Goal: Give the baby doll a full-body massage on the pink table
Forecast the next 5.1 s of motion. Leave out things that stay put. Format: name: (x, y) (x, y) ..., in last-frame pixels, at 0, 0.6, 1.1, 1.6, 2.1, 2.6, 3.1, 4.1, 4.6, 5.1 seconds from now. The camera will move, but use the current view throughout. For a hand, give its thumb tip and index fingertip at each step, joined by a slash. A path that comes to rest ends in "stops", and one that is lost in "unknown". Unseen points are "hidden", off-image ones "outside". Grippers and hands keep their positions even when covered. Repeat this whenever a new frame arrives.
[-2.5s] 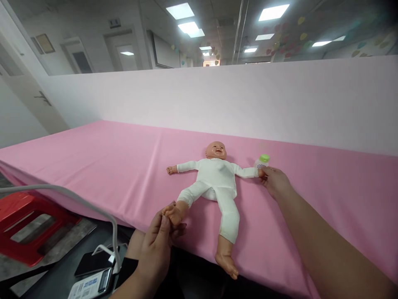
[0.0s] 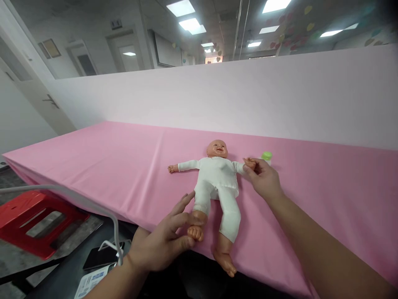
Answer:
left hand: (196, 242)/(202, 225) (193, 252)/(200, 239) (194, 240)/(200, 225) (203, 208)/(208, 195) (201, 200)/(206, 188) (183, 242)/(190, 228) (181, 229)/(191, 213) (198, 200)/(204, 187) (181, 240)/(189, 224) (182, 246)/(190, 231)
right hand: (246, 168)/(248, 160) (261, 168)/(264, 169) (257, 163)/(266, 157) (227, 180)/(220, 173) (232, 173)/(229, 165) (261, 169)/(264, 169) (258, 162)/(269, 156) (226, 176)/(221, 168) unknown

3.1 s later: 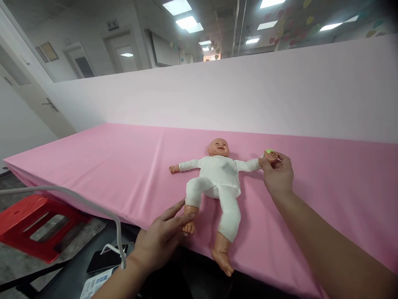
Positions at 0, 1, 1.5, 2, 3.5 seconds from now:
left hand: (184, 231)/(194, 215) (201, 201)/(207, 188) (185, 244)/(193, 226) (185, 250)/(194, 233) (186, 239)/(195, 226)
right hand: (261, 160)/(272, 154) (229, 175)/(223, 167) unknown

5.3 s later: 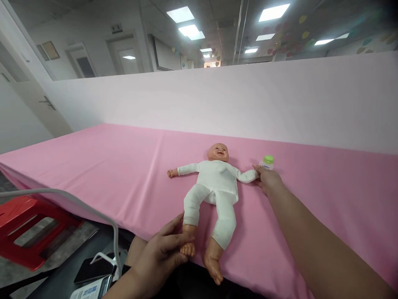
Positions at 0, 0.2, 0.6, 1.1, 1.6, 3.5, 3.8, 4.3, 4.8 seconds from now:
left hand: (189, 255)/(196, 237) (189, 244)/(197, 227) (210, 215)/(215, 203) (200, 236)/(208, 219) (187, 260)/(198, 247) (180, 163)/(177, 162) (186, 173)/(182, 167) (183, 175)/(178, 168) (184, 158)/(183, 156)

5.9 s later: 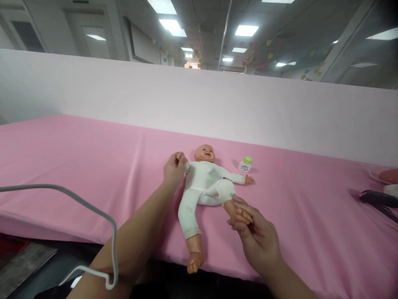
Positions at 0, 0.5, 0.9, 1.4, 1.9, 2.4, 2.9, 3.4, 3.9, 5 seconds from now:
left hand: (183, 158)/(184, 156) (161, 159)/(161, 160) (168, 154)/(170, 155) (203, 175)/(205, 172) (194, 165)/(195, 162) (163, 157)/(167, 162) (169, 154)/(173, 158) (205, 176)/(205, 174) (197, 170)/(198, 167) unknown
right hand: (235, 220)/(233, 203) (228, 266)/(224, 242) (231, 259)/(227, 235) (232, 202)/(231, 188) (233, 218)/(231, 201) (227, 260)/(224, 236) (225, 258)/(222, 234) (221, 206)/(219, 191) (221, 212)/(219, 194) (228, 260)/(222, 236)

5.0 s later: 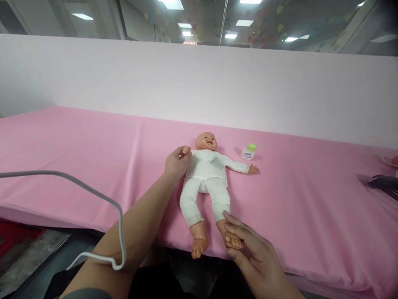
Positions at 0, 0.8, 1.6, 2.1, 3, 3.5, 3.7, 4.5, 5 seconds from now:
right hand: (229, 248)/(222, 224) (217, 183)/(215, 171) (230, 250)/(226, 229) (235, 224)/(232, 206) (232, 217)/(230, 195) (226, 246)/(220, 226) (228, 243)/(222, 222) (221, 190)/(219, 176) (233, 244)/(226, 223)

